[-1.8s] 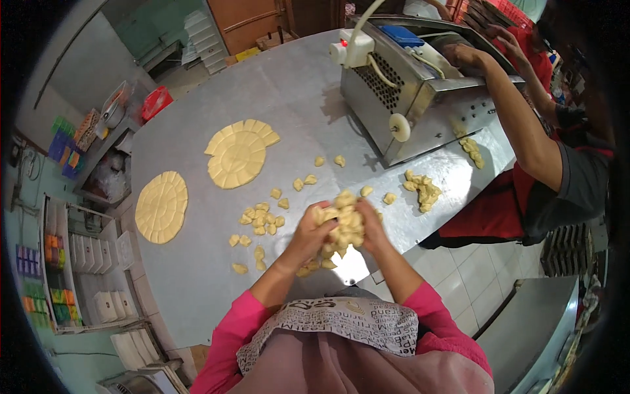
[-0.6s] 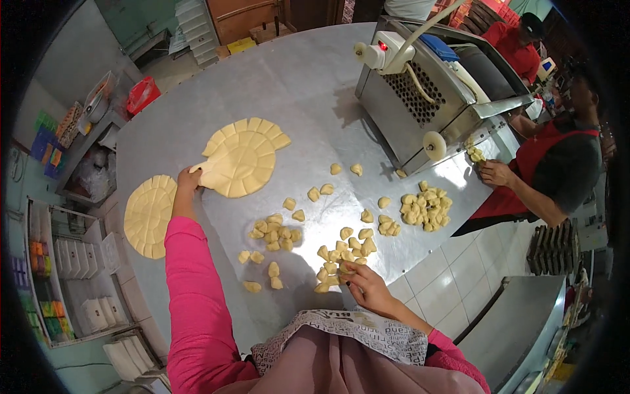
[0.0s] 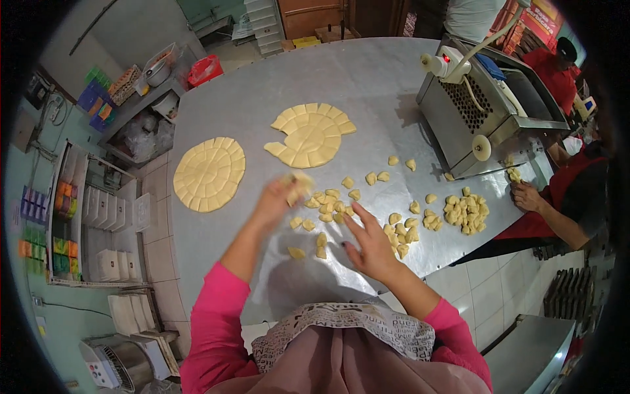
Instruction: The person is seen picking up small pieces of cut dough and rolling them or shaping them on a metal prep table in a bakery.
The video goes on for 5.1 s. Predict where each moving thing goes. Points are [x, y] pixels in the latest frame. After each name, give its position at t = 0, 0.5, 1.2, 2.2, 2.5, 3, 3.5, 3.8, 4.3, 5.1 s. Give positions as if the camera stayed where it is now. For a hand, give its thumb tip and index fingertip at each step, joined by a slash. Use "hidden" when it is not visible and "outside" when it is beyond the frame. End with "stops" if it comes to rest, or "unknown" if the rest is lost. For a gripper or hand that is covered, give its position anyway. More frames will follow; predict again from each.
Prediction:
yellow dough segment: [298, 186] [324, 261] hidden hidden hidden hidden hidden hidden hidden hidden
yellow dough segment: [277, 150] [277, 150] [277, 150] [264, 218] [332, 253] [341, 262] hidden hidden hidden hidden
left hand: [295, 182]/[301, 182] [330, 262]/[331, 265] [307, 165]/[307, 149] [268, 223]/[270, 226] [319, 260]/[321, 261] [337, 275]/[341, 279] [367, 237]/[370, 221] [339, 264]/[347, 247] [371, 271]/[372, 268] [323, 177]/[312, 159]
right hand: [349, 243]/[343, 221] [338, 269]/[336, 260] [423, 233]/[418, 222] [363, 241]/[351, 223] [348, 261]/[331, 238] [348, 282]/[332, 263] [420, 247]/[417, 235] [413, 245]/[406, 228] [379, 273]/[368, 257] [430, 230]/[425, 215]

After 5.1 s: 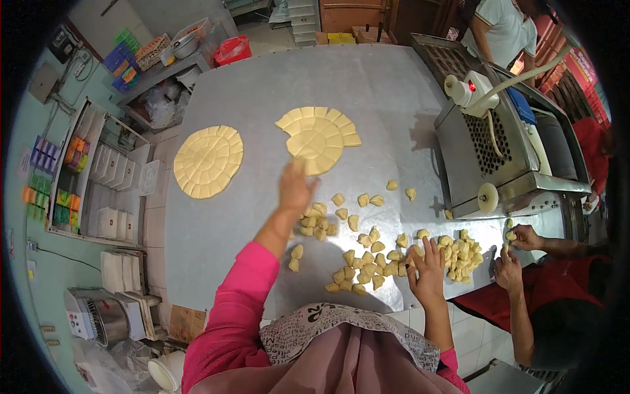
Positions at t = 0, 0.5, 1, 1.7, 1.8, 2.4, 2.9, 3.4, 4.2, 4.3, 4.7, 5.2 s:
yellow dough segment: [298, 165] [258, 198] [325, 279] hidden hidden hidden hidden hidden hidden hidden hidden hidden
yellow dough segment: hidden [308, 168] [308, 168] [307, 167] [310, 163] [326, 269] hidden hidden hidden hidden hidden hidden
yellow dough segment: hidden hidden hidden hidden hidden [326, 165] [326, 165] [331, 155] [338, 284] [347, 284] hidden hidden
left hand: [318, 187]/[310, 167] [261, 201]/[261, 195] [327, 282]/[329, 278] [314, 171]/[301, 168] [317, 168]/[306, 165] [326, 268]/[334, 267] [353, 240]/[352, 234] [327, 163]/[318, 161] [338, 274]/[340, 276] [341, 274]/[343, 276] [342, 216]/[347, 196] [292, 155]/[287, 155]
right hand: [412, 268]/[412, 252] [374, 278]/[367, 263] [336, 289]/[329, 269] [397, 265]/[397, 244] [389, 266]/[386, 245] [341, 277]/[327, 255] [386, 288]/[385, 275] [386, 269]/[382, 252] [344, 282]/[337, 262] [353, 283]/[347, 266] [398, 272]/[400, 254] [379, 272]/[374, 255]

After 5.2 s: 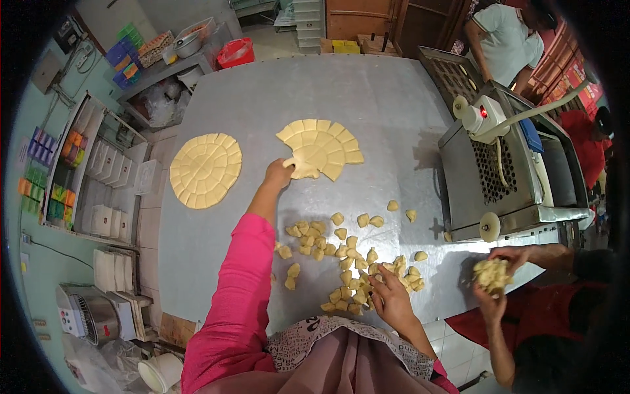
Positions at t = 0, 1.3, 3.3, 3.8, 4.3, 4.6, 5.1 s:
yellow dough segment: [291, 164] [273, 303] [352, 316] hidden hidden hidden hidden
yellow dough segment: hidden [334, 176] [334, 176] [336, 168] [322, 232] [341, 297] hidden
left hand: [293, 168]/[288, 167] [272, 304]/[275, 291] [343, 311]/[346, 306] [341, 175]/[327, 177] [325, 241]/[329, 232] [344, 298]/[345, 297] [367, 281]/[377, 269]
right hand: [376, 295]/[372, 278] [309, 318]/[295, 297] [362, 330]/[358, 322] [393, 299]/[395, 279] [375, 296]/[372, 273] [346, 304]/[343, 285] [399, 303]/[401, 296]

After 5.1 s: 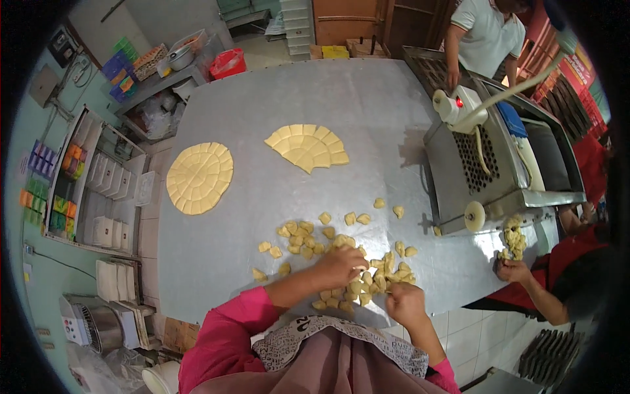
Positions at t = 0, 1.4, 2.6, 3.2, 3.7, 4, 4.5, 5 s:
yellow dough segment: hidden [269, 143] [280, 146] [237, 227] [253, 294] hidden hidden hidden
yellow dough segment: hidden hidden hidden [292, 158] [292, 158] [292, 158] [298, 163] [248, 267]
left hand: [356, 277]/[366, 265] [265, 289]/[269, 288] [291, 149]/[283, 141] [255, 231]/[259, 232] [267, 285]/[271, 282] [305, 214]/[302, 194] [295, 164]/[293, 160] [248, 263]/[254, 260]
right hand: [389, 298]/[391, 291] [278, 309]/[270, 288] [342, 293]/[336, 274] [297, 289]/[286, 269] [294, 315]/[292, 302] [339, 296]/[343, 272] [328, 295]/[326, 276] [282, 286]/[284, 264]

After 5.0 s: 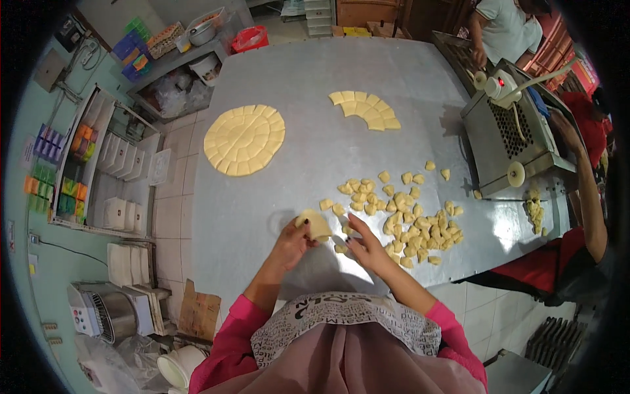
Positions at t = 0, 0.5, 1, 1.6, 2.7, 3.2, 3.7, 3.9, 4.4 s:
yellow dough segment: [313, 225] [234, 253] [309, 278] hidden hidden hidden hidden hidden hidden
yellow dough segment: hidden [309, 262] [295, 253] hidden hidden hidden hidden hidden hidden
yellow dough segment: hidden hidden hidden hidden [380, 122] [372, 121] [371, 184] [389, 247] hidden
left hand: [307, 222]/[313, 219] [246, 251]/[247, 247] [316, 276]/[320, 279] [306, 254]/[316, 229] [371, 235]/[373, 224] [375, 124]/[363, 120] [364, 196]/[368, 190] [373, 250]/[380, 242] [385, 251]/[393, 237]
right hand: [347, 243]/[347, 221] [315, 268]/[308, 255] [325, 285]/[318, 273] [407, 267]/[408, 246] [409, 262]/[408, 255] [424, 261]/[427, 240] [412, 247]/[409, 224] [382, 257]/[375, 237] [421, 264]/[419, 249]

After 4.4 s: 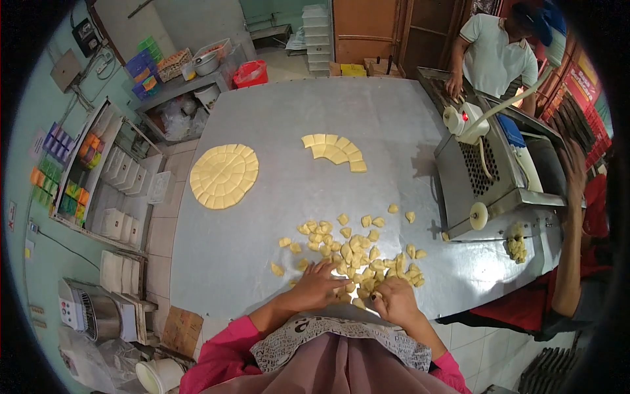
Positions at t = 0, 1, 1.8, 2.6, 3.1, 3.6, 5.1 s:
yellow dough segment: [308, 141] [331, 239] hidden hidden hidden hidden hidden
yellow dough segment: hidden [321, 150] [322, 149] [301, 224] [246, 270] [315, 308] hidden
yellow dough segment: hidden hidden hidden hidden [321, 292] [310, 286] [349, 298]
left hand: [336, 291]/[346, 278] [322, 244]/[328, 243] [330, 168]/[321, 159] [301, 224]/[305, 223] [261, 274]/[259, 266] [322, 308]/[323, 309] [347, 301]/[348, 299]
right hand: [372, 306]/[371, 292] [352, 275]/[347, 251] [386, 283]/[388, 260] [355, 276]/[351, 257] [325, 299]/[323, 286] [327, 316]/[320, 296] [361, 308]/[358, 297]

